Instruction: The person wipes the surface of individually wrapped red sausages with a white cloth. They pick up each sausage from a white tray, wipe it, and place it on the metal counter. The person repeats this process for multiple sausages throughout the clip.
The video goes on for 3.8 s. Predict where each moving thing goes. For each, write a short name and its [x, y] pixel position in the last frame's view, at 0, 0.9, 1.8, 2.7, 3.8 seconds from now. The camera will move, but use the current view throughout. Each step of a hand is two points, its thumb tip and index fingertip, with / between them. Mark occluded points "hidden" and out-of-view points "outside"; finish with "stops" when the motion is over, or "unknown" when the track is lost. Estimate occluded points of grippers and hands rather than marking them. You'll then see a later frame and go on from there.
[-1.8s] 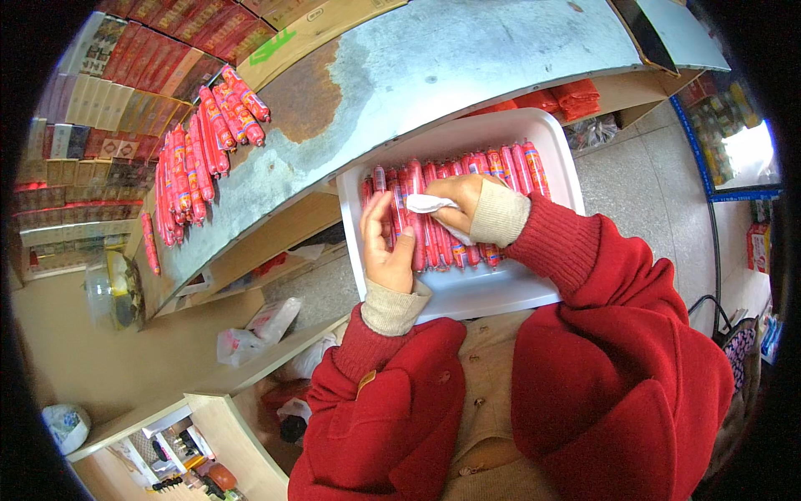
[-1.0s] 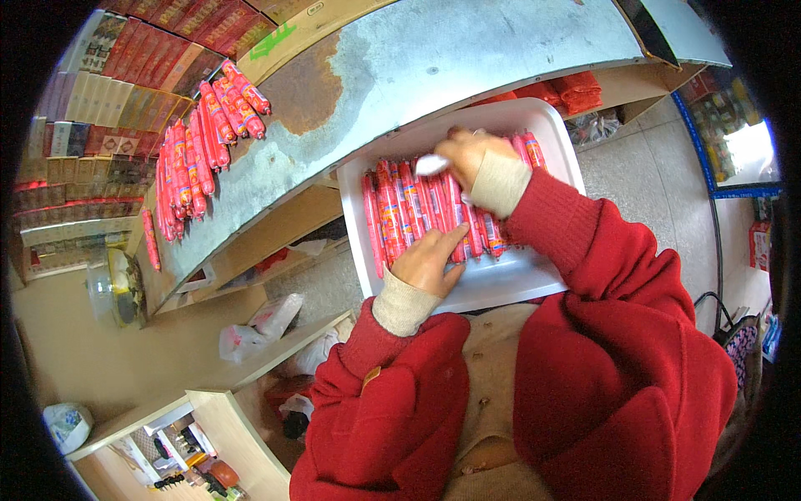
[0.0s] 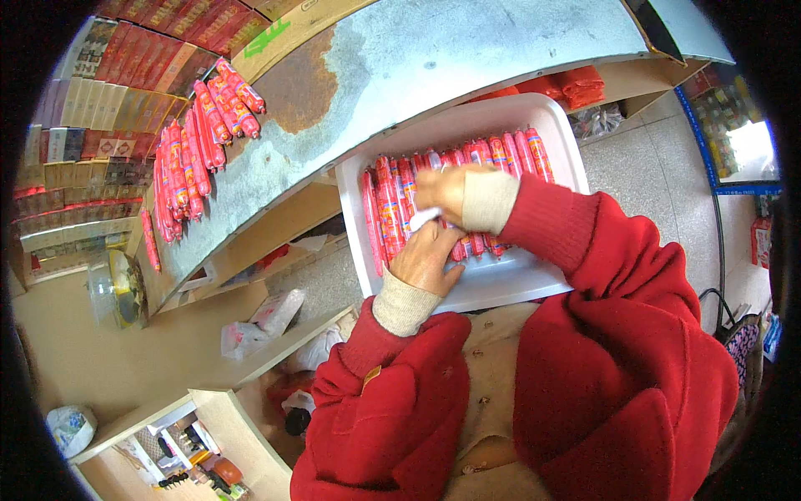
white cloth: [425, 218] [428, 160] [418, 214] [425, 170] [417, 190]
red wrapped sausage: hidden [438, 203] [428, 187] [414, 201] [412, 211]
left hand: [457, 267]/[460, 231] [455, 248]/[446, 220] [448, 259]/[441, 223] [456, 253]/[443, 238] [459, 252]/[450, 241]
right hand: [443, 202]/[431, 197] [447, 160]/[437, 153] [437, 199]/[422, 194] [443, 166]/[428, 161] [435, 183]/[422, 179]

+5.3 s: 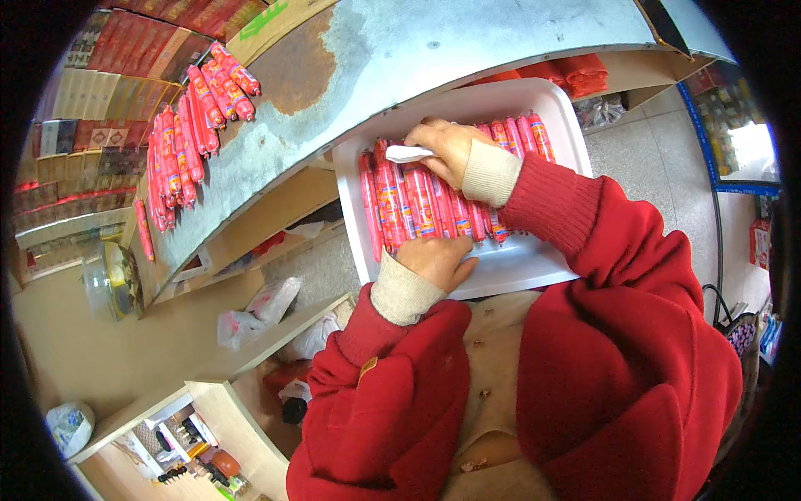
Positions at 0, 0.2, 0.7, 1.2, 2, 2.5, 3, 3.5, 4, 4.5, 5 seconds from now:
white cloth: [408, 154] [417, 220] [408, 152] [407, 173] [396, 197] [399, 211] [383, 154] [392, 202] [390, 227] [372, 161] [376, 192]
left hand: [471, 262]/[461, 255] [463, 246]/[451, 244] [465, 248]/[455, 240] [456, 233]/[441, 235] [458, 238]/[445, 234] [470, 257]/[462, 246] [471, 258]/[463, 251] [469, 258]/[462, 251] [468, 258]/[462, 250] [459, 259]/[453, 251] [460, 261]/[454, 253]
right hand: [426, 160]/[412, 149] [433, 207]/[420, 206] [425, 165]/[411, 154] [428, 174]/[409, 168] [420, 188]/[403, 186] [418, 201]/[400, 205] [399, 171]/[388, 167] [415, 197]/[404, 196] [408, 213]/[397, 208] [391, 177]/[385, 172] [390, 197]/[391, 192]

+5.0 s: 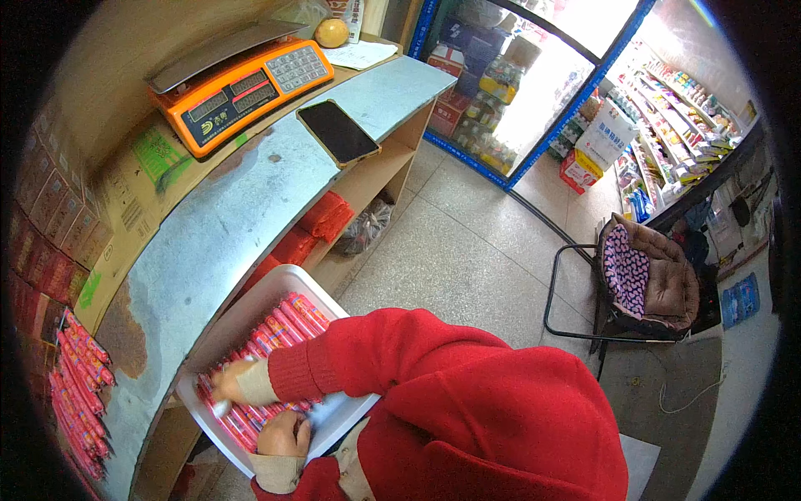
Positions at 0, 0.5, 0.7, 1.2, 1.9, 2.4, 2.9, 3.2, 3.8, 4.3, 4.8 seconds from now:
white cloth: [222, 407] [234, 428] [219, 398] [247, 417] [232, 392] [248, 419] [226, 353] [226, 378] [221, 375] [241, 410] [223, 362]
left hand: [307, 427]/[300, 423] [308, 425]/[302, 422] [308, 422]/[303, 419] [313, 413]/[306, 409] [306, 433]/[303, 434] [303, 429]/[301, 432] [281, 407]/[271, 409] [294, 408]/[286, 406] [319, 414]/[311, 414] [299, 428]/[289, 432] [286, 415]/[274, 419]
right hand: [232, 407]/[232, 402] [240, 414]/[237, 411] [230, 399]/[223, 400] [246, 400]/[233, 409] [241, 386]/[228, 384] [250, 414]/[242, 410] [226, 365]/[226, 358] [235, 387]/[227, 381] [233, 382]/[224, 378] [241, 394]/[228, 394] [229, 371]/[223, 367]

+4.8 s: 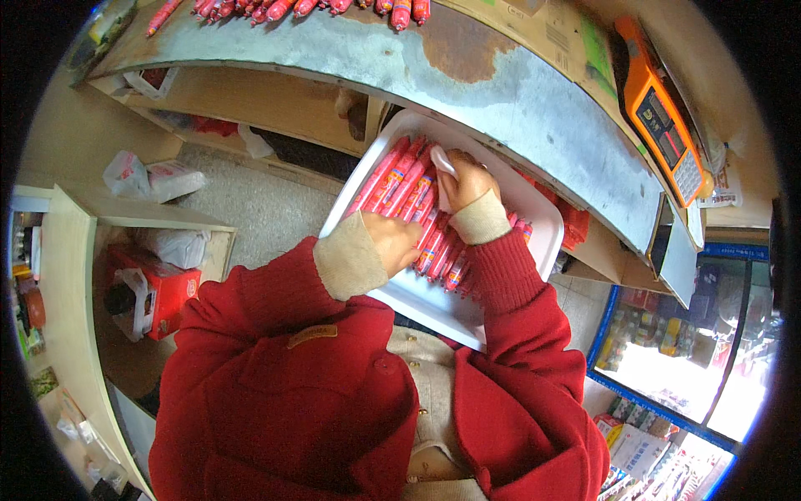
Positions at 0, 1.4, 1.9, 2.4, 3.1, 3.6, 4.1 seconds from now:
white cloth: [442, 167] [373, 213] [423, 156] [433, 170] [422, 195] [439, 192] [452, 199]
red wrapped sausage: [402, 11] [402, 11] [402, 11] [402, 11] outside [435, 98] [428, 166]
left hand: [415, 257]/[402, 243] [407, 283]/[397, 273] [412, 274]/[400, 266] [400, 12]/outside [385, 15]/outside [419, 159]/[418, 118] [411, 197]/[417, 191]
right hand: [434, 176]/[433, 167] [397, 211]/[388, 199] [425, 170]/[422, 160] [444, 183]/[446, 177] [424, 193]/[420, 181] [444, 180]/[437, 169] [456, 178]/[441, 170]

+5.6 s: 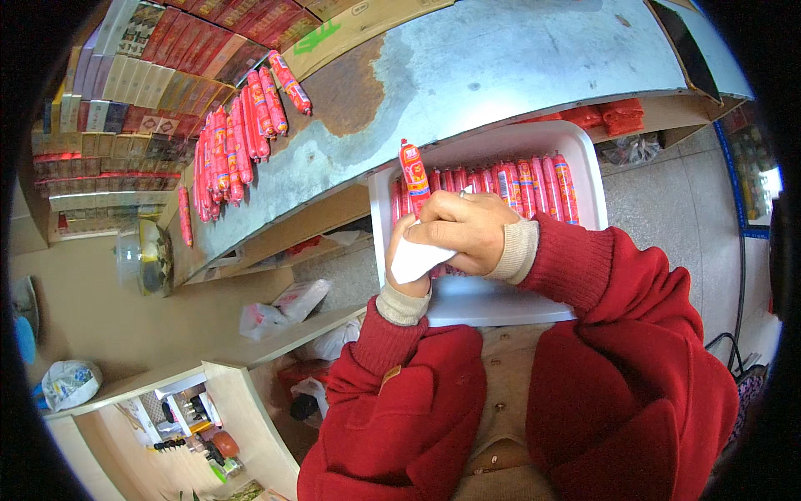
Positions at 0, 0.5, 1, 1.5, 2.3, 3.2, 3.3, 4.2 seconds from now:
white cloth: [418, 256] [437, 191] [428, 210] [419, 243] [424, 256] [429, 219] [441, 182] [436, 199]
red wrapped sausage: [418, 194] [436, 214] [435, 215] [438, 210] [431, 218] stops
left hand: [418, 230]/[430, 216] [448, 243]/[422, 210] [433, 235]/[432, 223] [418, 230]/[427, 203] [428, 239]/[419, 195] [426, 238]/[420, 201] [430, 237]/[426, 203] [407, 225]/[423, 201]
right hand: [435, 243]/[414, 227] [446, 202]/[426, 183] [443, 218]/[426, 203] [439, 226]/[419, 216] [440, 250]/[418, 238] [440, 225]/[419, 213] [443, 199]/[422, 186] [442, 214]/[422, 195]

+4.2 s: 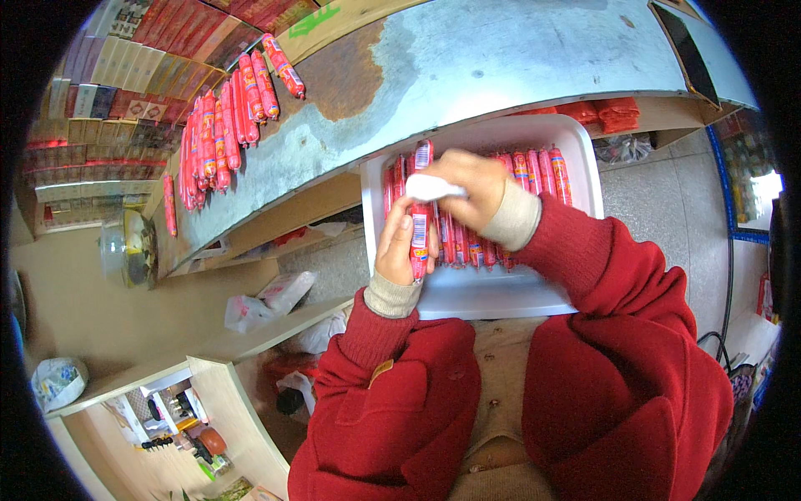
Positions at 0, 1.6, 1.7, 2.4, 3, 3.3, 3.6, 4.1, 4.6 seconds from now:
white cloth: [432, 188] [433, 180] [436, 171] [426, 198] [424, 212] [423, 208] [421, 214] [436, 174] [438, 170]
right hand: [437, 203]/[417, 183] [436, 203]/[423, 185] [439, 186]/[428, 168] [428, 214]/[416, 195] [428, 228]/[411, 208] [426, 219]/[412, 202] [428, 228]/[410, 211] [434, 189]/[423, 170] [437, 183]/[427, 164]

